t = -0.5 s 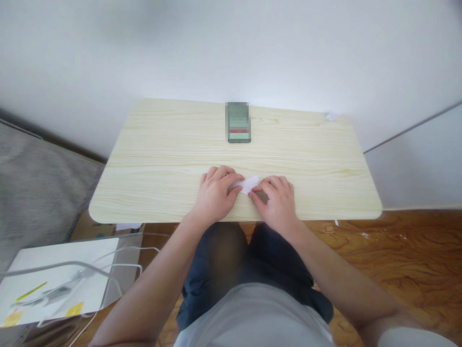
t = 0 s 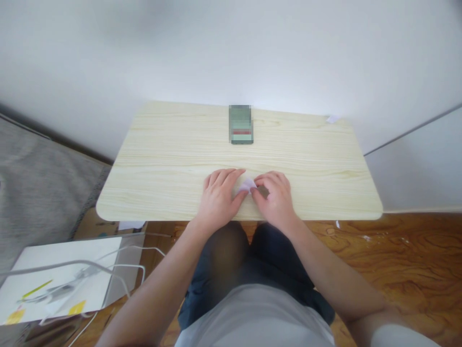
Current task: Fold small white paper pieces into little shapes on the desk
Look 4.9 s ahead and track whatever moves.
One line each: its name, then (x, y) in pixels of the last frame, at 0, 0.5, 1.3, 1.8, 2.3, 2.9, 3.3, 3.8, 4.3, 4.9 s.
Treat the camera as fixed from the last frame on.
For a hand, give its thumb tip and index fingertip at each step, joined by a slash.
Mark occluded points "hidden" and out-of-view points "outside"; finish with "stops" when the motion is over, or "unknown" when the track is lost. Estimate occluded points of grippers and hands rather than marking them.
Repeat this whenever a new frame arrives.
small white folded paper: (248, 185) (249, 188) (249, 198) (254, 197) (250, 189) (249, 189) (249, 190) (251, 189) (254, 184) (254, 183)
left hand: (244, 190)/(246, 171) (245, 189)/(241, 166) (247, 197)/(245, 175) (249, 199)/(252, 195) (246, 193)/(245, 193) (243, 190)/(239, 191) (236, 191)/(243, 185) (243, 190)/(247, 185) (246, 182)/(248, 180) (251, 188)/(247, 184)
right hand: (254, 188)/(254, 188) (253, 186)/(254, 167) (254, 193)/(256, 187) (253, 193)/(253, 179) (258, 194)/(254, 191) (254, 187)/(260, 190) (262, 188)/(257, 185) (257, 191)/(257, 190) (259, 186)/(260, 171) (256, 193)/(256, 181)

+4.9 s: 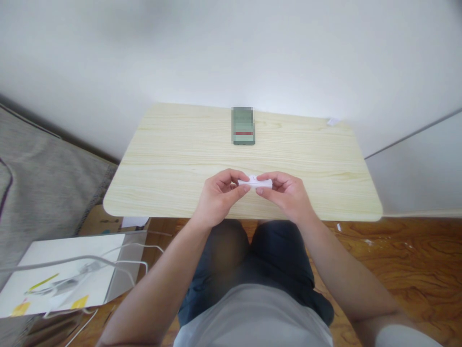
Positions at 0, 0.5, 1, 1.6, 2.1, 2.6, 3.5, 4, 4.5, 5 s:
left hand: (252, 186)/(248, 182) (250, 185)/(247, 183) (253, 184)/(250, 184) (254, 185)/(255, 180) (252, 181)/(254, 188) (258, 192)/(255, 181) (258, 186)/(257, 182) (256, 183)/(255, 186) (251, 180)/(246, 186) (245, 176)/(242, 182)
right hand: (257, 191)/(257, 180) (259, 184)/(261, 179) (259, 184)/(260, 182) (262, 180)/(261, 189) (259, 184)/(260, 184) (261, 184)/(262, 191) (260, 183)/(260, 190) (257, 185)/(259, 190) (260, 187)/(261, 193) (264, 187)/(265, 195)

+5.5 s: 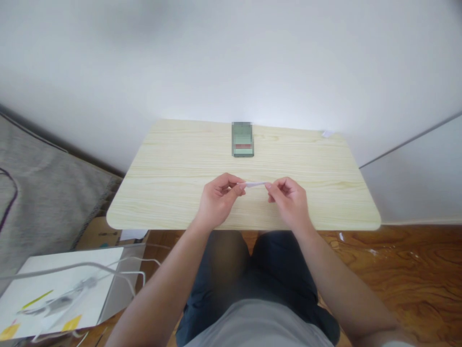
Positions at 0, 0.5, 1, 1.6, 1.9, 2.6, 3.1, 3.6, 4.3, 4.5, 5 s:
small white folded paper: (255, 185) (258, 183) (261, 184) (260, 187) (262, 190) (263, 200) (262, 200) (256, 197) (257, 193) (256, 191) (256, 189)
left hand: (247, 187)/(244, 185) (249, 190)/(251, 186) (252, 192)/(256, 188) (256, 198)/(261, 194) (261, 208)/(266, 198) (255, 192)/(254, 190) (252, 194)/(251, 192) (250, 193)/(249, 195) (254, 196)/(253, 199) (253, 193)/(250, 197) (253, 192)/(250, 190)
right hand: (266, 184)/(270, 191) (261, 185)/(262, 178) (264, 185)/(265, 178) (264, 189)/(265, 183) (265, 188)/(265, 184) (258, 195)/(260, 190) (260, 196)/(260, 199) (253, 199)/(257, 199) (256, 195)/(258, 197) (257, 195)/(261, 202) (258, 196)/(257, 195)

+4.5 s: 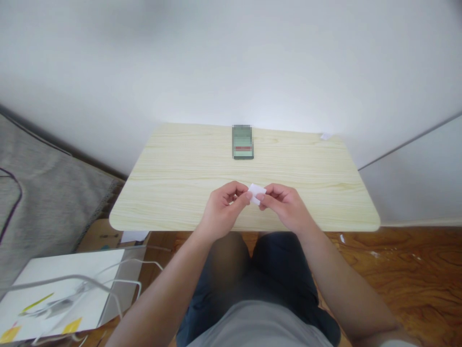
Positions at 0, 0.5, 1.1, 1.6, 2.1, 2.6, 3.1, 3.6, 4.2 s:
small white folded paper: (256, 193) (256, 190) (259, 198) (266, 204) (256, 198) (250, 191) (251, 189) (251, 183) (250, 188)
left hand: (252, 194)/(250, 198) (253, 194)/(250, 192) (250, 198)/(255, 193) (254, 205)/(267, 202) (253, 195)/(249, 195) (247, 186)/(246, 192) (250, 191)/(248, 191) (247, 186)/(250, 180) (246, 192)/(251, 185)
right hand: (257, 197)/(261, 203) (257, 197)/(257, 197) (269, 195)/(261, 193) (265, 195)/(265, 193) (259, 195)/(257, 185) (251, 195)/(253, 201) (252, 193)/(251, 197) (256, 185)/(255, 182) (257, 190)/(255, 186)

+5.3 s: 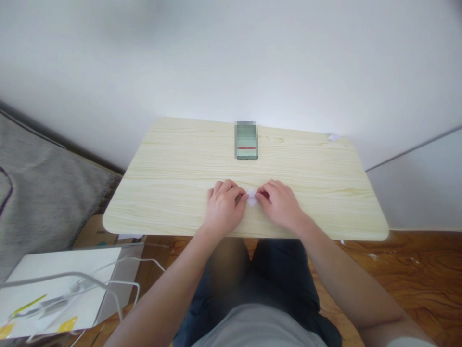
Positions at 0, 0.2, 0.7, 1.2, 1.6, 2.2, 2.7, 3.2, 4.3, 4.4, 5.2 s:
small white folded paper: (252, 198) (252, 198) (250, 197) (254, 199) (262, 193) (260, 202) (260, 200) (261, 200) (261, 200) (262, 200) (263, 195)
left hand: (246, 196)/(245, 197) (246, 196)/(244, 198) (240, 197)/(245, 189) (246, 197)/(250, 195) (255, 192)/(254, 193) (254, 205)/(255, 206) (256, 203)/(256, 204) (258, 200)/(253, 204) (258, 204)/(258, 201) (258, 203)/(258, 201) (256, 197)/(255, 201)
right hand: (257, 195)/(259, 198) (256, 193)/(260, 198) (257, 195)/(260, 195) (259, 197)/(259, 191) (260, 196)/(264, 189) (266, 207)/(261, 206) (266, 200)/(266, 203) (264, 200)/(271, 206) (266, 203)/(266, 200) (266, 202)/(266, 199) (265, 198)/(261, 194)

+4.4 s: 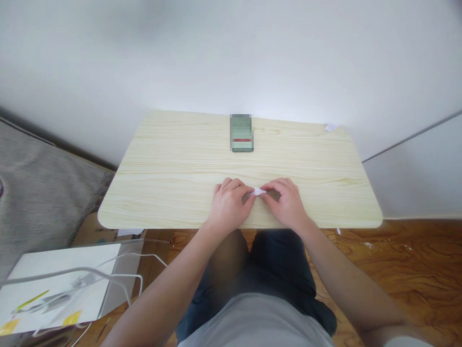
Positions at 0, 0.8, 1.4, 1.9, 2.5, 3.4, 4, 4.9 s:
small white folded paper: (258, 192) (259, 187) (255, 181) (256, 185) (256, 188) (258, 185) (256, 175) (265, 151)
left hand: (254, 195)/(253, 193) (252, 188)/(251, 193) (250, 182)/(250, 187) (252, 184)/(253, 184) (252, 187)/(255, 189) (250, 183)/(251, 183) (251, 172)/(249, 174) (260, 149)/(255, 149)
right hand: (262, 193)/(261, 191) (261, 190)/(257, 186) (260, 183)/(256, 178) (258, 188)/(259, 187) (258, 189)/(257, 190) (262, 191)/(260, 179) (262, 177)/(266, 177) (265, 154)/(266, 161)

